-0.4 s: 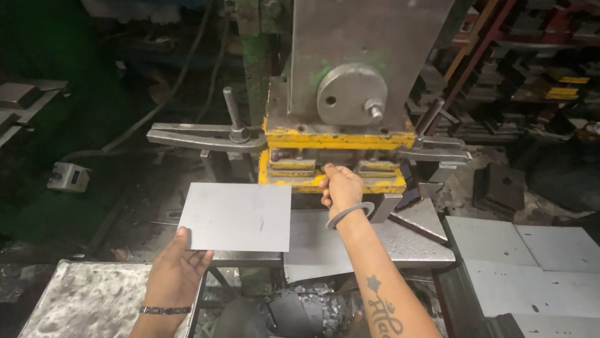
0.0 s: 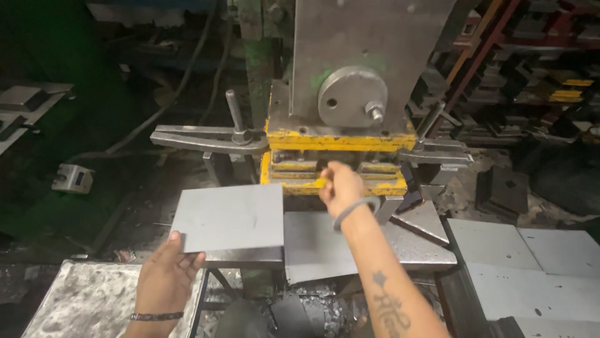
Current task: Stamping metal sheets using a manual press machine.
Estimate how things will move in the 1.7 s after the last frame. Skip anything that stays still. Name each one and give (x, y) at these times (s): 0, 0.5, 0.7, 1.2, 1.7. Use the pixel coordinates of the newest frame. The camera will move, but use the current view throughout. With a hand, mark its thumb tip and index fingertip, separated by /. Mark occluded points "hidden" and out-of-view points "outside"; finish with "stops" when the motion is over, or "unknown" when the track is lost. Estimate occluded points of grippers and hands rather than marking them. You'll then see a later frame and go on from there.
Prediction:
plain grey rectangular metal sheet: (230, 218) (235, 219) (296, 214) (344, 174) (335, 162)
grey metal sheet with dark spots: (335, 165) (343, 239) (333, 252) (325, 249) (325, 249)
left hand: (173, 234)/(190, 232) (176, 237)/(190, 231) (240, 224)/(254, 220) (280, 198)/(293, 201) (266, 217)/(276, 217)
right hand: (333, 162)/(332, 167) (344, 271)/(341, 282) (338, 274)/(330, 283) (333, 173)/(330, 176) (333, 165)/(331, 171)

